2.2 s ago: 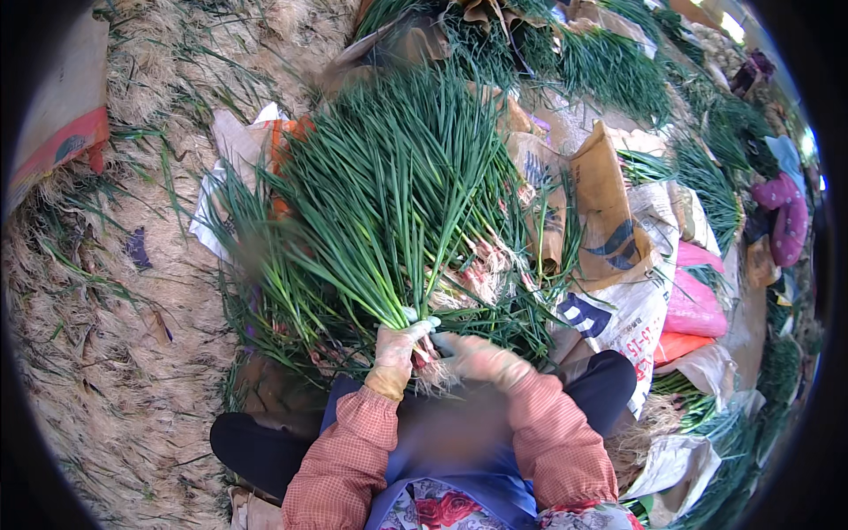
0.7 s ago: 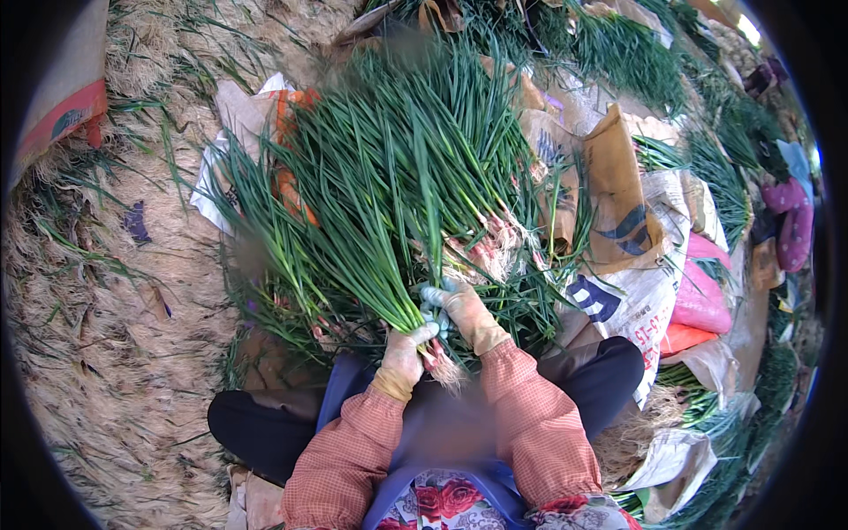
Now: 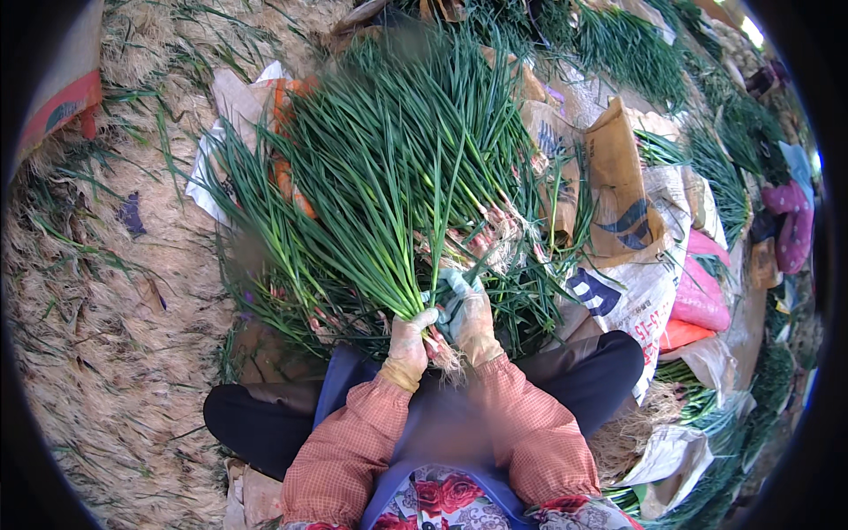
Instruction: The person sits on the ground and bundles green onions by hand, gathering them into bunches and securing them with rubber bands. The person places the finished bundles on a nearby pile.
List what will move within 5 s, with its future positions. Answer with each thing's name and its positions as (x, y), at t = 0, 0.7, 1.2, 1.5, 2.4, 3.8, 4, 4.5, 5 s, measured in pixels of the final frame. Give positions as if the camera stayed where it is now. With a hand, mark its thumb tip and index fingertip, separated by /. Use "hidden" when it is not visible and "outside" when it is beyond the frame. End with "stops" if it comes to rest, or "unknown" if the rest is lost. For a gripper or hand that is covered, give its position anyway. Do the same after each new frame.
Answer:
bunch of green onions: (380, 262) (369, 266) (299, 244) (329, 243) (349, 261) (338, 260) (337, 260) (340, 249) (328, 230)
left hand: (433, 311)/(432, 304) (419, 314)/(423, 295) (339, 292)/(338, 261) (406, 278)/(412, 257) (398, 329)/(398, 319) (400, 305)/(399, 302) (394, 308)/(401, 310) (383, 303)/(394, 288) (388, 282)/(392, 252)
right hand: (452, 270)/(443, 273) (449, 316)/(447, 311) (460, 293)/(457, 281) (464, 264)/(473, 257) (426, 276)/(428, 282) (403, 269)/(411, 267) (414, 268)/(416, 265) (404, 273)/(400, 277) (485, 232)/(482, 227)

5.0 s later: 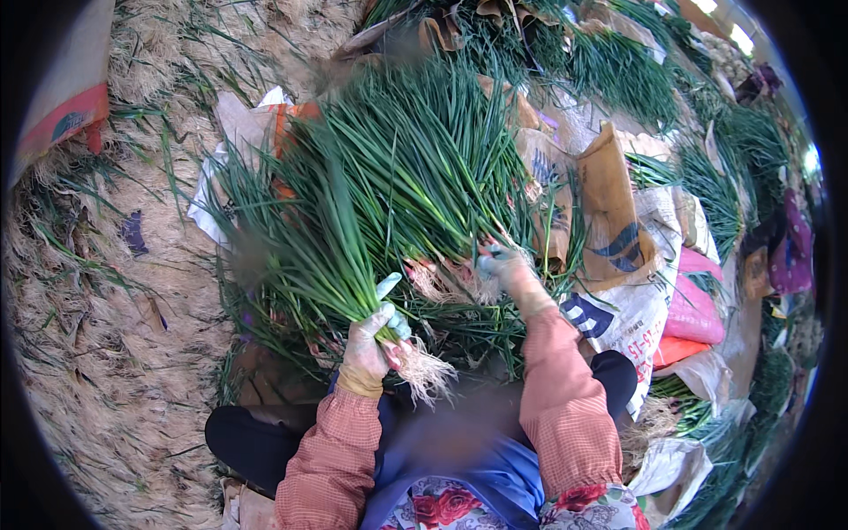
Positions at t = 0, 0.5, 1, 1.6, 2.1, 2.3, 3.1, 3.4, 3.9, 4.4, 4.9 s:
bunch of green onions: (331, 258) (370, 269) (346, 290) (306, 297) (332, 296) (333, 298) (321, 307) (281, 302) (253, 289) (218, 286) (321, 271)
left hand: (390, 310)/(392, 280) (415, 330)/(419, 322) (405, 345)/(403, 331) (374, 335)/(377, 320) (398, 341)/(395, 333) (393, 349)/(388, 340) (383, 352)/(381, 343) (340, 346)/(335, 338) (304, 331)/(307, 323) (254, 329)/(256, 321) (374, 317)/(376, 305)
right hand: (482, 260)/(479, 255) (416, 304)/(423, 293) (438, 268)/(421, 274) (482, 262)/(490, 254) (417, 307)/(424, 302) (382, 315)/(383, 306) (396, 304)/(385, 301) (424, 257)/(395, 263) (529, 233)/(544, 203) (428, 274)/(437, 267) (410, 338)/(409, 328)

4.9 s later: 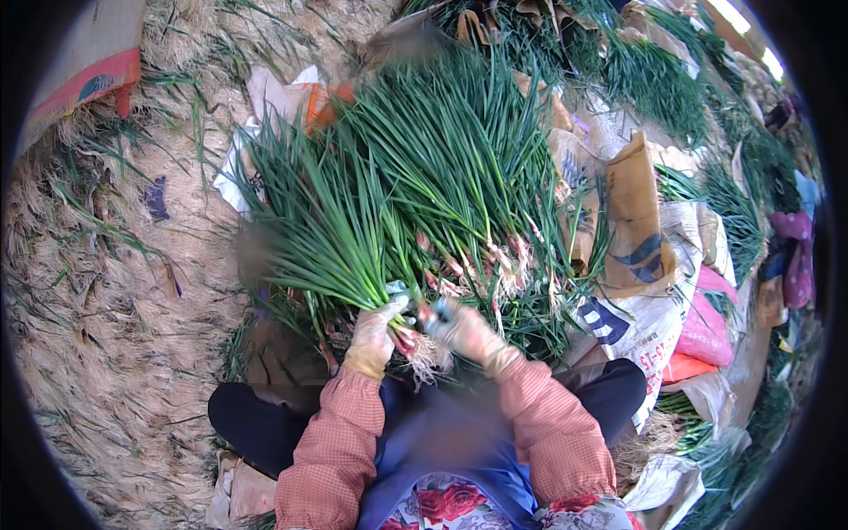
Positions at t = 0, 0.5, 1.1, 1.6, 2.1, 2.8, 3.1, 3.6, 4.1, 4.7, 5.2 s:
bunch of green onions: (339, 252) (347, 267) (351, 277) (345, 286) (328, 283) (289, 264) (341, 276) (344, 280) (346, 283) (342, 287) (316, 276)
left hand: (389, 302)/(392, 290) (400, 320)/(396, 311) (417, 330)/(416, 328) (402, 341)/(397, 330) (375, 340)/(378, 333) (359, 314)/(359, 284) (400, 333)/(401, 323) (402, 335)/(399, 325) (410, 337)/(408, 326) (385, 347)/(395, 336) (371, 320)/(376, 304)
right hand: (422, 326)/(423, 316) (409, 336)/(418, 324) (404, 296)/(408, 294) (452, 259)/(437, 258) (426, 327)/(429, 328) (454, 269)/(441, 286) (408, 351)/(417, 342) (403, 297)/(400, 302) (428, 288)/(408, 284) (436, 345)/(434, 329) (445, 290)/(444, 288)

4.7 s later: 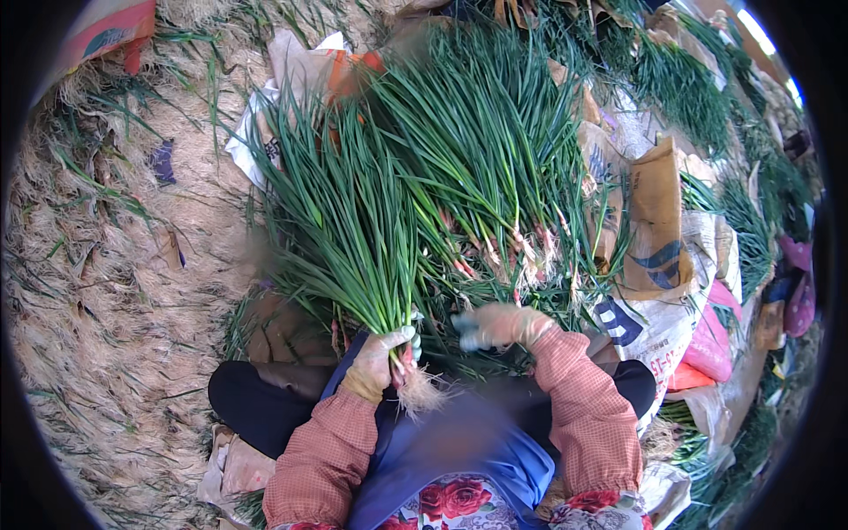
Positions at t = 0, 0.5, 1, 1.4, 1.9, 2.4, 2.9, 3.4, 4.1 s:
bunch of green onions: (366, 262) (339, 249) (350, 265) (352, 268) (370, 269) (354, 266) (340, 264) (315, 298) (284, 334)
left hand: (406, 330)/(416, 318) (395, 301)/(400, 283) (411, 322)/(415, 312) (409, 335)/(408, 323) (415, 339)/(418, 328) (415, 331)/(419, 314) (411, 307)/(419, 295) (408, 355)/(409, 335) (376, 404)/(372, 382)
right hand: (457, 331)/(454, 314) (473, 275)/(471, 272) (436, 303)/(438, 304) (409, 326)/(414, 311) (413, 296)/(415, 296) (440, 294)/(445, 290) (455, 308)/(456, 294) (364, 397)/(362, 391) (358, 434)/(352, 422)

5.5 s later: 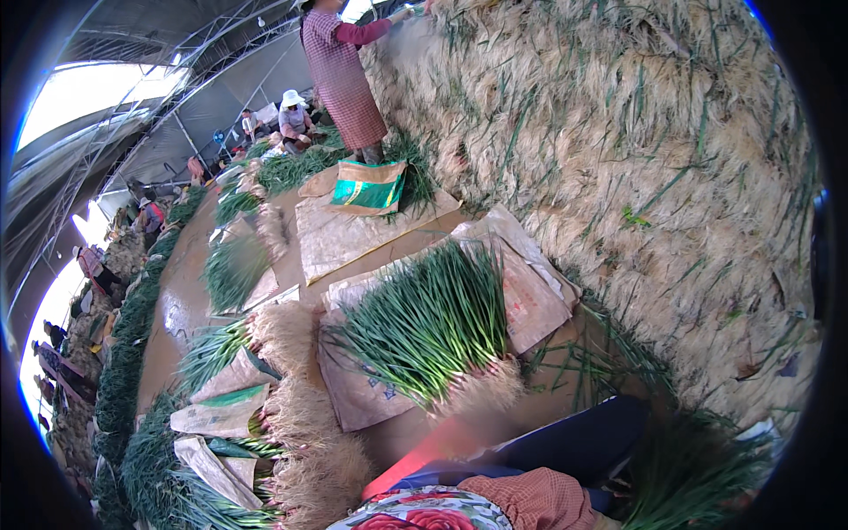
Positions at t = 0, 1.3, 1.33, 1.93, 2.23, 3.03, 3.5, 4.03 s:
bunch of green onions: (676, 488) (671, 492) (670, 494) (660, 504) (667, 493) (656, 508) (655, 505) (649, 520)
left hand: (614, 515)/(624, 512) (619, 528)/(629, 520) (617, 529)/(625, 524) outside (607, 519)/(604, 520) outside (601, 529)/outside outside
right hand: (590, 501)/(608, 491) outside outside outside outside outside outside outside

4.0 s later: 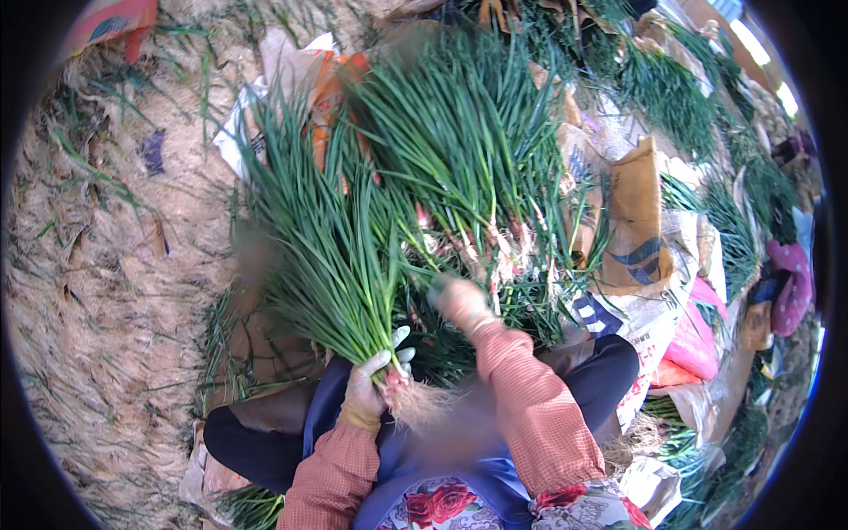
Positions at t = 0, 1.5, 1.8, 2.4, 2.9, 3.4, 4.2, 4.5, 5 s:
bunch of green onions: (342, 289) (362, 235) (352, 247) (358, 256) (365, 255) (365, 221) (367, 238) (373, 242) (348, 235)
left hand: (380, 355)/(392, 336) (423, 292)/(431, 283) (407, 311)/(416, 305) (402, 322)/(416, 317) (425, 321)/(432, 320) (436, 275)/(445, 268) (433, 290)/(442, 287) (434, 305)/(439, 302) (396, 292)/(408, 276)
right hand: (426, 291)/(435, 277) (476, 300)/(477, 292) (424, 277)/(413, 283) (416, 290)/(414, 297) (470, 250)/(450, 246) (443, 224)/(453, 221) (476, 250)/(457, 242) (501, 228)/(487, 223) (490, 246)/(497, 234)

